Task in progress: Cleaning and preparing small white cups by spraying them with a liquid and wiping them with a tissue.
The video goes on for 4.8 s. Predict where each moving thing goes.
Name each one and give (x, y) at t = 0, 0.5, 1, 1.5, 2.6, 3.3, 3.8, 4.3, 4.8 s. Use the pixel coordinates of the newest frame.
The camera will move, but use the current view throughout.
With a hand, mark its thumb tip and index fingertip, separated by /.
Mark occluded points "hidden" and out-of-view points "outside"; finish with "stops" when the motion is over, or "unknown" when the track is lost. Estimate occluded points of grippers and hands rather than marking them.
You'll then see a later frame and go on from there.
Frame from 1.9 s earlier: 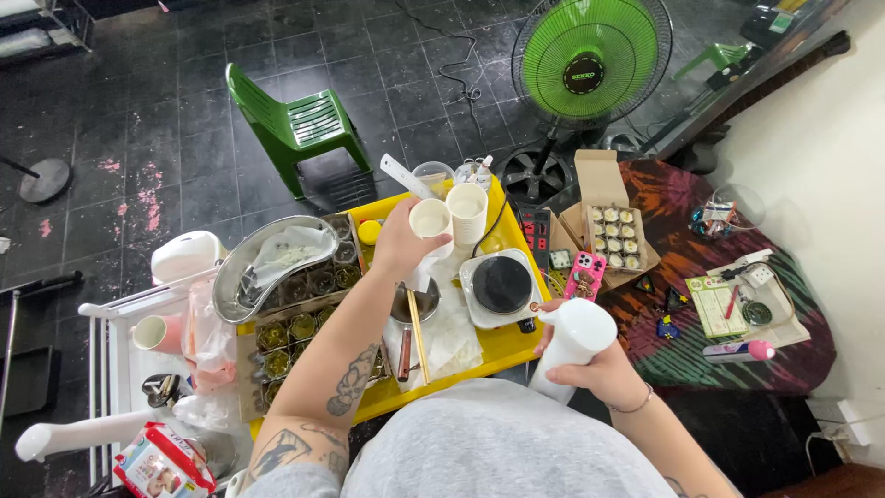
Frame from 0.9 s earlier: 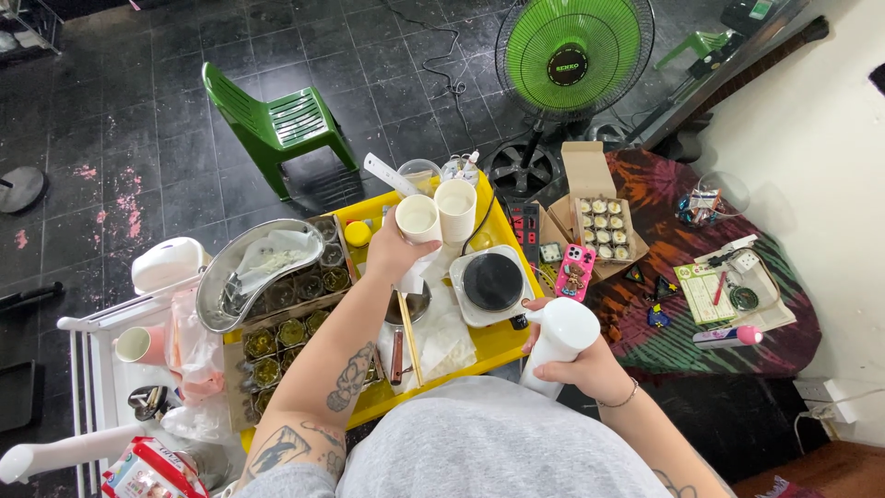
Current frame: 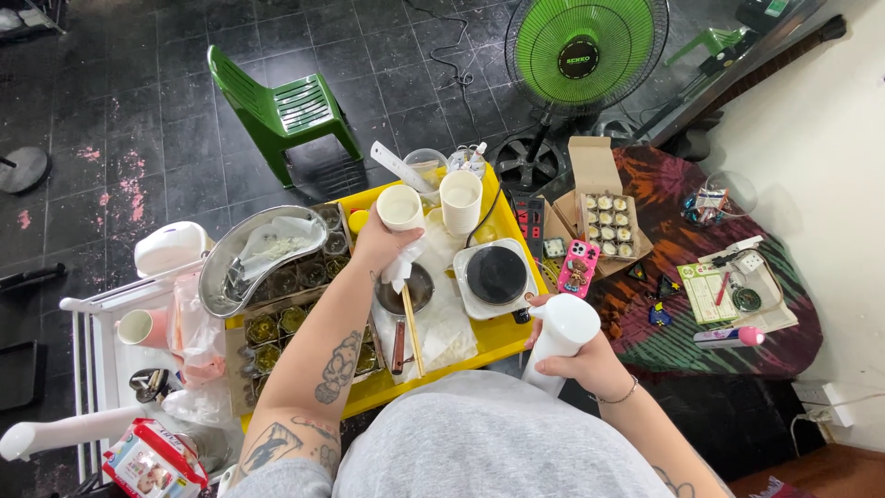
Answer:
white spray bottle: (560, 342) (564, 330) (574, 328) (568, 327) (564, 324) (599, 312) (607, 319) stops
white tissue: (401, 266) (406, 257) (419, 244) (417, 241) (417, 239) (491, 335) (516, 316) (510, 314) (500, 312)
small white paper cup: (400, 208) (407, 196) (429, 186) (431, 181) (435, 183) (429, 179) stops
stack of white paper cups: (402, 221) (413, 206) (438, 191) (440, 188) stops
left hand: (422, 231)/(398, 199) (430, 222)/(402, 190) (449, 216)/(418, 176) (443, 204)/(417, 168) (445, 209)/(422, 170) (479, 329)/(489, 328) (514, 327)/(516, 322) (537, 363)/(540, 329) (443, 206)/(417, 168)
right hand: (540, 369)/(530, 305) (543, 357)/(535, 294) (553, 353)/(545, 292) (548, 353)/(538, 290) (544, 350)/(534, 287) (576, 331)/(578, 268) (583, 334)/(588, 274) stops

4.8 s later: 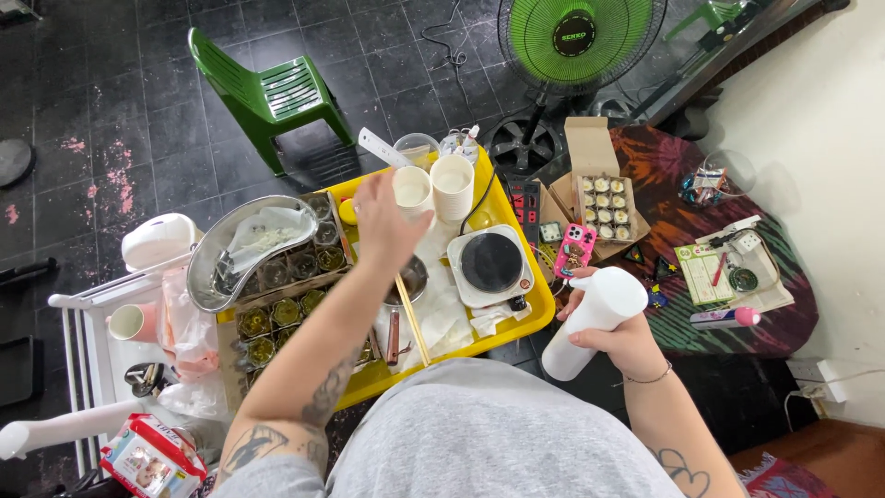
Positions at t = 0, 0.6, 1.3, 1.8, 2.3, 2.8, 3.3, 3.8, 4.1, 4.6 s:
white spray bottle: (593, 321) (579, 324) (577, 325) (577, 325) (575, 326) stops
small white paper cup: (411, 187) (414, 188) (416, 190) (417, 189) (429, 194) (417, 190) (418, 186) (414, 180) (408, 171) (419, 241)
left hand: (427, 211)/(400, 174) (433, 213)/(404, 169) (428, 223)/(395, 175) (421, 224)/(397, 172) (417, 225)/(414, 171) (430, 219)/(410, 168) (431, 208)/(411, 166) (410, 203)/(410, 197) (403, 191)/(407, 184) (443, 247)/(404, 227)
right hand: (572, 338)/(575, 276) (559, 343)/(557, 280) (558, 344)/(552, 282) (558, 343)/(552, 281) (554, 344)/(547, 281) (555, 342)/(549, 281) (554, 344)/(549, 283) (552, 347)/(545, 285) (552, 348)/(545, 287) (548, 350)/(538, 290)

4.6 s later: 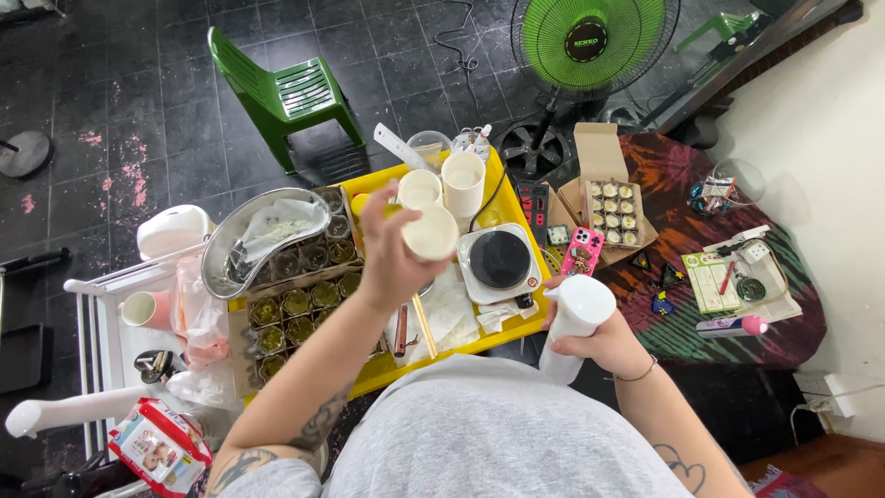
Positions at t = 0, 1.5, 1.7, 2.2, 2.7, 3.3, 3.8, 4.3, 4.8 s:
white spray bottle: (574, 326) (489, 341) (493, 335) (502, 337) (499, 335) (493, 332) (544, 331) (465, 327) (470, 324)
small white paper cup: (430, 234) (456, 297) (454, 290) (448, 278) (448, 287) (441, 285) (403, 289) (381, 301) (380, 298)
left hand: (452, 242)/(414, 221) (472, 318)/(449, 275) (473, 316)/(447, 261) (408, 275)/(439, 247) (415, 270)/(445, 253) (409, 267)/(447, 256) (369, 273)/(410, 256) (346, 289)/(382, 267) (343, 287)/(383, 266)
right hand: (553, 349)/(545, 288) (491, 366)/(485, 339) (491, 361)/(485, 332) (494, 363)/(493, 338) (490, 360)/(487, 323) (488, 359)/(485, 335) (527, 347)/(519, 294) (455, 353)/(445, 304) (486, 353)/(474, 307)

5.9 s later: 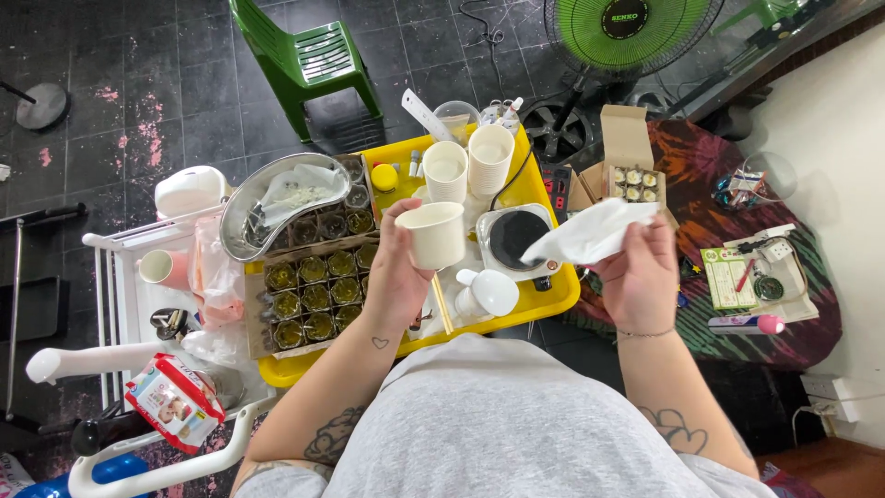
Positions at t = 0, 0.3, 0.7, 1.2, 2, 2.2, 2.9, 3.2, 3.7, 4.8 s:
white tissue: (592, 232) (573, 229) (537, 253) (530, 259) (525, 271) (530, 275) (535, 281) (528, 262) (494, 315) (460, 313)
small white paper cup: (433, 234) (493, 218) (504, 247) (509, 243) (503, 261) (502, 265) (507, 279) (491, 249) (469, 260) (439, 297)
left hand: (393, 228)/(417, 206) (485, 244)/(474, 223) (524, 298)/(518, 283) (511, 286)/(507, 282) (497, 318)/(496, 290) (508, 307)/(507, 291) (505, 312)/(509, 303) (466, 258)/(467, 215) (447, 277)/(499, 233) (395, 283)/(440, 262)
right hand: (634, 226)/(636, 210) (601, 229)/(620, 225) (544, 242)/(537, 215) (540, 281)/(523, 270) (539, 278)/(533, 228) (517, 303)/(526, 262) (536, 254)/(501, 242) (519, 261)/(525, 216) (497, 301)/(483, 290) (493, 321)/(455, 307)

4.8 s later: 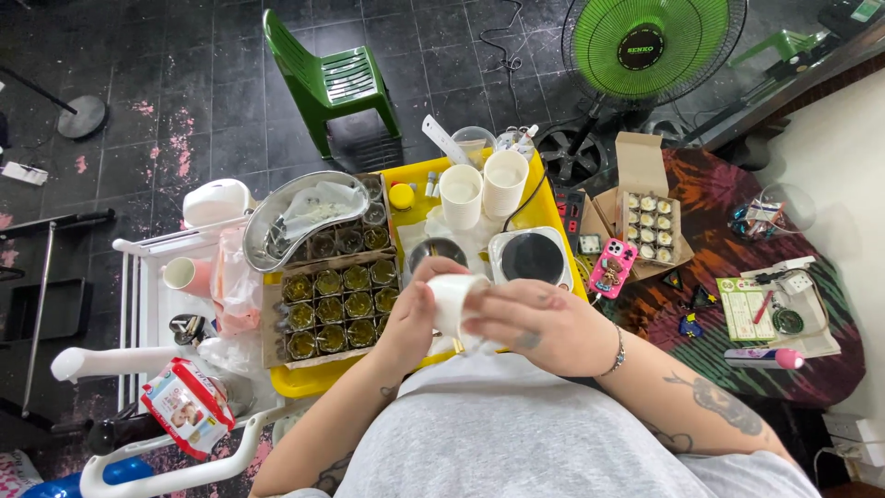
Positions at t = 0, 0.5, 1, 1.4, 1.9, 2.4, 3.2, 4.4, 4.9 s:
white tissue: (474, 318) (458, 298) (465, 290) (467, 291) hidden hidden (526, 245) hidden (480, 283)
small white paper cup: (454, 303) (437, 300) (433, 296) (446, 303) (439, 299) (448, 300) (423, 300) (441, 286) (450, 282)
left hand: (411, 288)/(456, 269) (407, 288)/(441, 271) (428, 326)/(424, 270) (420, 295)/(451, 273) (419, 297)/(440, 266) (411, 279)/(452, 268) (367, 267)/(425, 266) (412, 263)/(445, 267) (477, 316)/(450, 272)
right hand: (507, 328)/(470, 312) (479, 344)/(452, 323) (467, 309)/(444, 299) (475, 303)/(479, 273) (478, 321)/(468, 332) (477, 313)/(451, 316) (546, 269)/(552, 248) (465, 369)/(446, 307) (533, 267)/(470, 264)

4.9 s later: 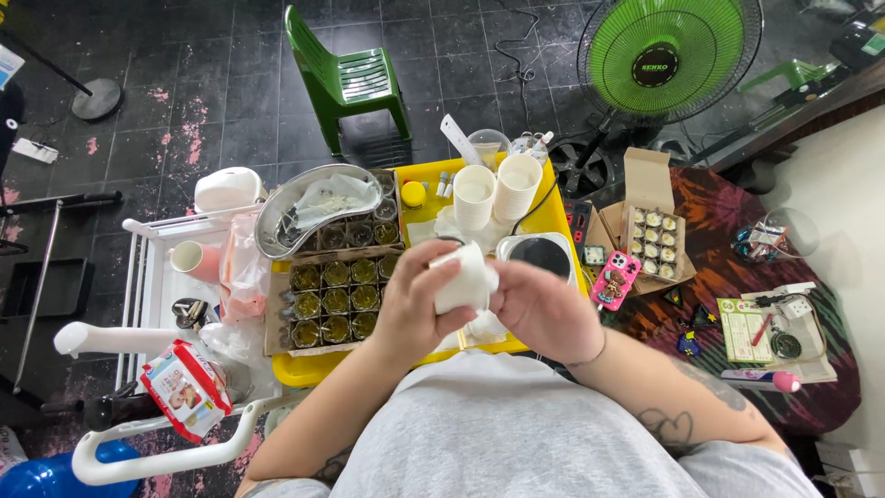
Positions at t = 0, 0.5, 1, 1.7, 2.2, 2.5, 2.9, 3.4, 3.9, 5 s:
white tissue: (489, 282) (492, 290) (495, 297) (461, 325) (565, 242) (583, 261) (623, 274) (605, 265) (584, 297) (566, 300)
small white paper cup: (460, 279) (449, 297) (451, 278) (442, 285) (355, 246) (392, 222) (431, 214) (445, 210) hidden hidden
stack of white paper cups: (474, 196) (474, 196) (474, 196) (474, 196) (474, 196) (474, 196) (474, 196) (474, 196) (489, 182) (487, 181)
left hand: (485, 315)/(461, 269) (427, 257)/(454, 272) (460, 296)/(441, 249) (389, 266)/(435, 261) (362, 274)/(322, 207) (403, 237)/(367, 197) (437, 236)/(426, 229) (430, 218)/(443, 209) (500, 205)/(473, 153) (493, 211)/(476, 160)
right hand: (544, 269)/(480, 263) (474, 339)/(465, 311) (471, 322)/(463, 275) (488, 322)/(458, 325) (579, 251)/(584, 235) (598, 264)/(596, 257) (639, 279)/(637, 266) (624, 263)/(628, 243) (589, 292)/(584, 283) (557, 299)/(551, 294)

